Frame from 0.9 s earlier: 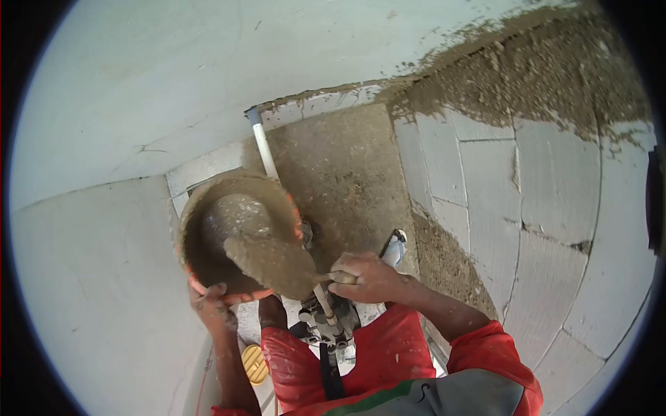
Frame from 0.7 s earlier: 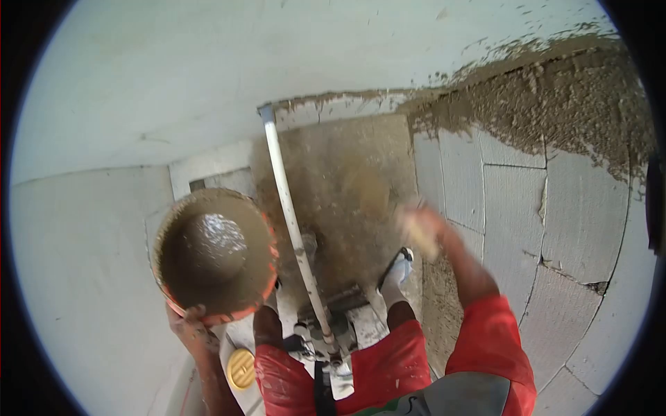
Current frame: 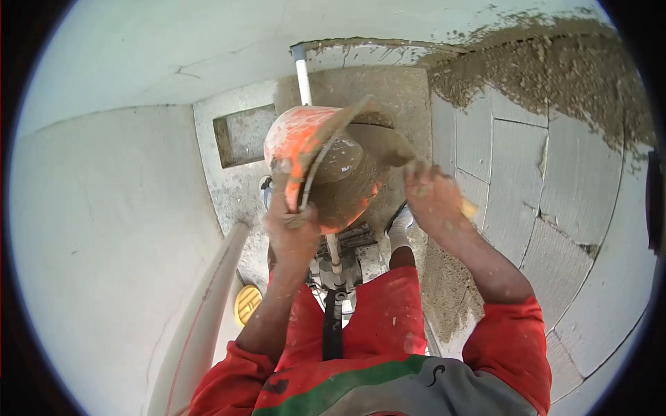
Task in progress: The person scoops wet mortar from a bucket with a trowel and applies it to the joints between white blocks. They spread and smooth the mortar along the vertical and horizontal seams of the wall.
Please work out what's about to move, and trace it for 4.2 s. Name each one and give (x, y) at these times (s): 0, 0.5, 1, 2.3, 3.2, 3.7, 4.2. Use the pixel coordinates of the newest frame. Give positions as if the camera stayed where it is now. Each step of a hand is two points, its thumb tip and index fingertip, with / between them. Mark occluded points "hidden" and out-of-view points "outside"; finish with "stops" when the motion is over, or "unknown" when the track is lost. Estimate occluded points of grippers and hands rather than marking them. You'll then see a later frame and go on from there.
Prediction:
orange mortar bucket: (325, 166) (332, 157) (239, 177) (313, 192) (390, 247) (426, 268) (253, 243)
wooden-handled trowel: (393, 153) (367, 170) (405, 132) (340, 216) (466, 232) (414, 267) (415, 197)
left hand: (302, 209)/(286, 169) (286, 200)/(272, 162) (222, 222)/(199, 204) (259, 247)/(247, 209) (330, 285)/(314, 224) (335, 321)/(322, 259) (213, 308)/(181, 269)
right hand: (413, 197)/(413, 180) (397, 206)/(401, 186) (421, 152)/(420, 154) (390, 248)/(388, 235) (490, 271)/(495, 251) (448, 299)/(451, 282) (451, 198)/(449, 198)

